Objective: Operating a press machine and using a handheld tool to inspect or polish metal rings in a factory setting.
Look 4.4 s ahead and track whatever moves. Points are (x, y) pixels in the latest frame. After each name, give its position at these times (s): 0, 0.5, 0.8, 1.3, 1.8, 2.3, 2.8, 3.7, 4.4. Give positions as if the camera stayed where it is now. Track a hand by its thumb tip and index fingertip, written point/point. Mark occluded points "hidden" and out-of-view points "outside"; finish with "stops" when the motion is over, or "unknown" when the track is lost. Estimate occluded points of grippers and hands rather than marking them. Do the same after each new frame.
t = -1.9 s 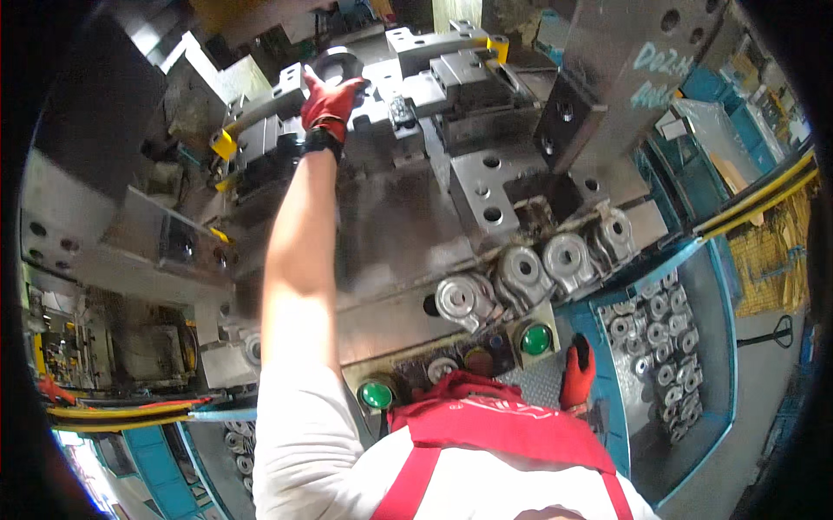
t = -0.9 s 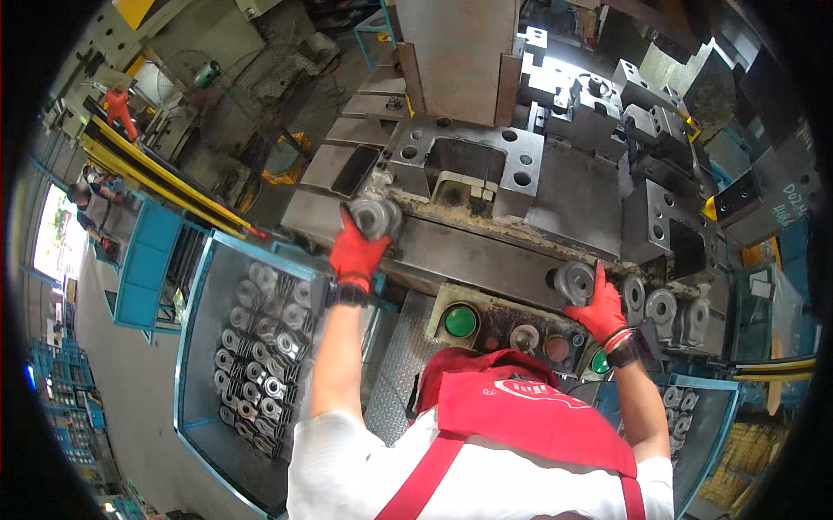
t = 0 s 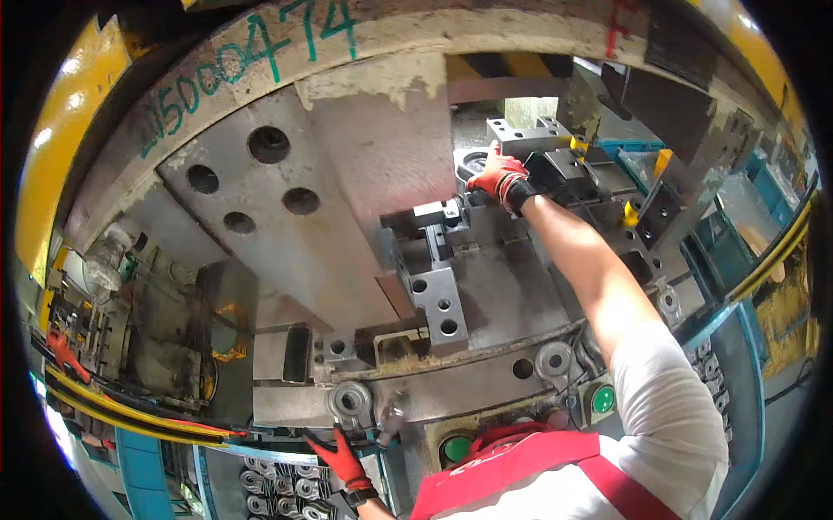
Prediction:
left hand: (339, 429)/(307, 429) (379, 461)/(363, 472) (434, 503)/(430, 514) outside outside outside outside outside unknown
right hand: (475, 184)/(507, 142) (482, 157)/(476, 157) (468, 137)/(467, 140) (444, 173)/(440, 162) (424, 510)/(397, 506) outside outside outside outside

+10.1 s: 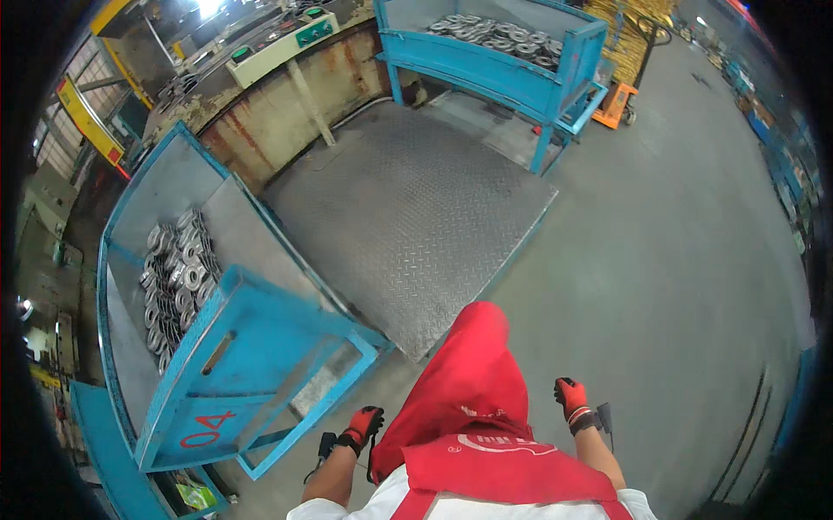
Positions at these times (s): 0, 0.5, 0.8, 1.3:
left hand: (381, 412)/(383, 412) (393, 408)/(394, 406) (350, 339)/(356, 345) (354, 277)/(356, 287)
right hand: (559, 380)/(556, 381) (481, 163)/(486, 169) (535, 195)/(544, 202) (527, 154)/(532, 163)

